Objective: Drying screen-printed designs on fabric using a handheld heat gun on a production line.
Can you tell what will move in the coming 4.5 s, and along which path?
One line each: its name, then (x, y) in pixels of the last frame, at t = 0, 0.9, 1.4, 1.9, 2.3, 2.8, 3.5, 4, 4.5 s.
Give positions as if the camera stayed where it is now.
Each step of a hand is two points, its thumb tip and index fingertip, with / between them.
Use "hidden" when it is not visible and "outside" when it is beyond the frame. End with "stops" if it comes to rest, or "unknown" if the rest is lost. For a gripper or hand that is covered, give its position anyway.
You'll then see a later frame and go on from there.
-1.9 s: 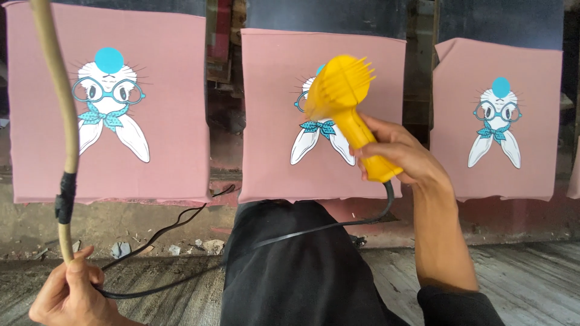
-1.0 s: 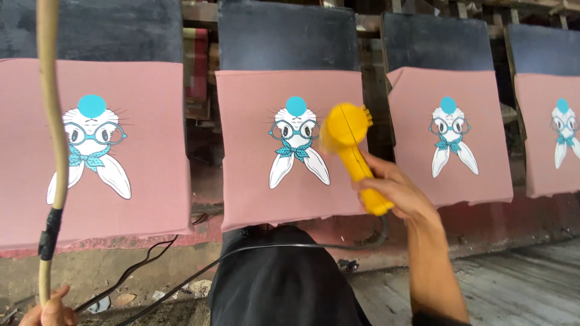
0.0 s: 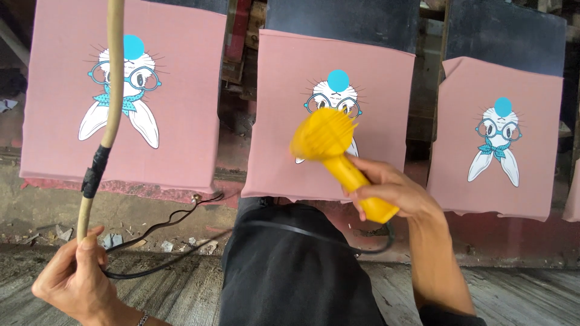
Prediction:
yellow heat gun: (333, 156) (378, 137) (371, 142) (385, 149) (390, 133) (386, 92) (43, 12) (77, 19) outside
beige power cable with black taped splice: (95, 171) (96, 175) (90, 175) (96, 164) (70, 173) (45, 176) outside outside outside
left hand: (89, 233)/(93, 224) (93, 239)/(99, 229) (90, 240)/(96, 227) (95, 228)/(100, 219) (75, 235)/(81, 225) (13, 237)/(15, 220) outside outside outside
right hand: (351, 196)/(332, 159) (380, 184)/(370, 147) (382, 188)/(368, 149) (394, 197)/(381, 159) (400, 176)/(388, 137) (379, 136)/(377, 105) (38, 60)/(65, 32) (60, 60)/(93, 35) outside/(18, 25)

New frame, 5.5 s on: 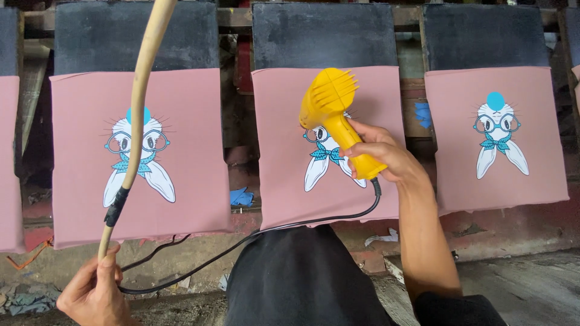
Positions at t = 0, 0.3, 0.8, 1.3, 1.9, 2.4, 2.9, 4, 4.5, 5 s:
yellow heat gun: (333, 115) (399, 114) (336, 118) (400, 125) (369, 123) (355, 130) (402, 135) (365, 148) (396, 158) (362, 152)
beige power cable with black taped splice: (117, 206) (121, 199) (118, 207) (131, 195) (128, 214) (134, 213) (142, 210) (139, 206) (145, 203) (135, 216)
left hand: (110, 253)/(109, 243) (113, 248)/(116, 237) (113, 252)/(115, 241) (122, 246)/(123, 233) (123, 258)/(123, 247) (129, 260)/(128, 246) (135, 258)/(137, 245) (134, 256)/(134, 244) (140, 251)/(140, 241) (132, 263)/(134, 249)
right hand: (345, 152)/(333, 125) (397, 149)/(391, 124) (349, 158)/(334, 128) (400, 161)/(393, 134) (375, 163)/(364, 133) (365, 170)/(350, 138) (404, 173)/(396, 143) (376, 189)/(362, 154) (400, 197)/(389, 167) (370, 195)/(357, 159)

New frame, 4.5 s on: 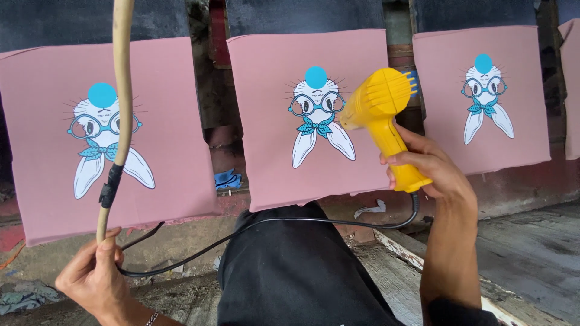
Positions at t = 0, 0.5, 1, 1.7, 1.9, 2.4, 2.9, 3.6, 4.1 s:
yellow heat gun: (381, 120) (345, 115) (332, 124) (330, 178) (345, 138) (357, 127) (369, 143) (381, 122) (384, 89)
beige power cable with black taped splice: (111, 186) (101, 200) (104, 199) (109, 191) (108, 190) (101, 184) (104, 180) (94, 193) (91, 195)
left hand: (110, 237)/(110, 227) (103, 251)/(103, 235) (103, 248)/(104, 238) (107, 242)/(109, 232) (108, 239)/(109, 231) (106, 238)/(105, 223) (110, 233)/(111, 218) (105, 243)/(107, 229) (92, 251)/(92, 240)
right hand: (385, 161)/(373, 130) (354, 161)/(340, 124) (347, 167)/(330, 128) (356, 208)/(331, 168) (362, 182)/(347, 139) (372, 171)/(358, 128) (388, 186)/(372, 142) (394, 162)/(376, 125) (402, 125)/(382, 97)

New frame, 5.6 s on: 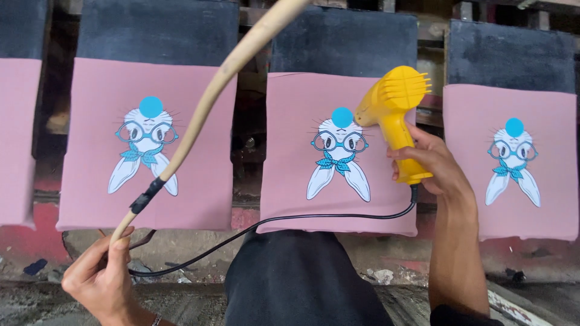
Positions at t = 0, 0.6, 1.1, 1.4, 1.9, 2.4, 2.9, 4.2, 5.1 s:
yellow heat gun: (392, 116) (345, 116) (407, 120) (339, 119) (414, 133) (337, 129) (406, 137) (334, 148) (356, 138)
beige power cable with black taped splice: (148, 195) (160, 186) (172, 176) (168, 192) (176, 182) (167, 207) (178, 186) (166, 210) (176, 197)
left hand: (123, 231)/(122, 226) (126, 222)/(126, 216) (138, 214)/(136, 210) (136, 228)/(133, 220) (141, 222)/(136, 216) (132, 242)/(129, 232) (142, 227)/(140, 219) (129, 244)/(126, 237) (133, 239)/(131, 229)
right hand: (391, 153)/(383, 125) (351, 158)/(342, 122) (403, 159)/(398, 127) (347, 161)/(338, 126) (410, 170)/(406, 139) (346, 171)/(338, 135) (403, 178)/(398, 143) (346, 190)/(336, 149) (360, 182)/(351, 146)

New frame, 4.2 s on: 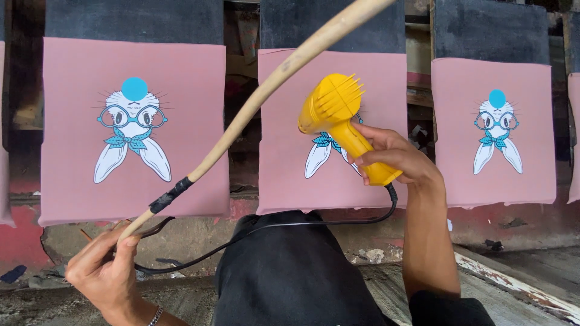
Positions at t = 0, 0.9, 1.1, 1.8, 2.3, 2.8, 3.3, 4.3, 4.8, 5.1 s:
yellow heat gun: (340, 121) (362, 110) (376, 125) (404, 118) (365, 143) (351, 125) (346, 138) (350, 159) (381, 150) (360, 132)
beige power cable with black taped splice: (170, 195) (180, 180) (175, 177) (174, 176) (192, 166) (197, 168) (199, 162) (197, 158) (192, 153) (193, 155)
left hand: (136, 231)/(130, 225) (140, 224)/(135, 215) (141, 220)/(135, 213) (143, 217)/(140, 209) (152, 215)/(146, 206) (150, 217)/(144, 211) (151, 214)/(145, 208) (152, 209)/(147, 202) stops
right hand: (356, 162)/(341, 123) (369, 153)/(356, 119) (385, 162)/(370, 127) (405, 156)/(396, 123) (381, 182)/(363, 147) (360, 171)/(346, 132) (358, 182)/(343, 140) (365, 203)/(349, 161) (392, 193)/(377, 156) (372, 179)/(358, 139)

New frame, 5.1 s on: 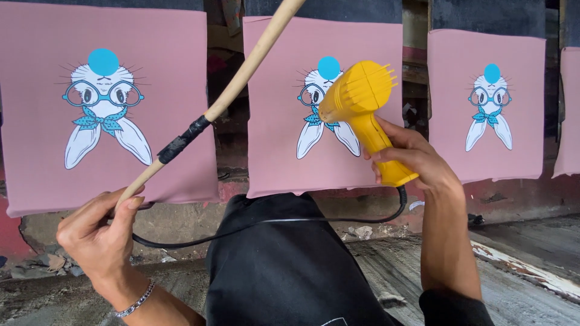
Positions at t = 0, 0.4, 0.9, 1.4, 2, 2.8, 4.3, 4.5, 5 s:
yellow heat gun: (362, 113) (380, 105) (406, 115) (401, 131) (390, 144) (405, 144) (340, 57) (306, 48) (61, 48)
beige power cable with black taped splice: (183, 139) (185, 140) (178, 138) (177, 136) (179, 139) (199, 139) (334, 249) (316, 255) (47, 311)
left hand: (140, 196)/(134, 188) (139, 196)/(133, 188) (140, 191)/(134, 184) (146, 189)/(139, 181) (148, 192)/(141, 184) (163, 192)/(157, 184) (249, 287)/(272, 262) (216, 296)/(238, 261) outside/(8, 280)
right hand: (375, 162)/(360, 120) (389, 150)/(375, 122) (408, 161)/(396, 130) (412, 177)/(399, 140) (403, 191)/(388, 151) (419, 185)/(403, 146) (362, 98)/(337, 62) (325, 98)/(306, 67) (66, 103)/(80, 69)

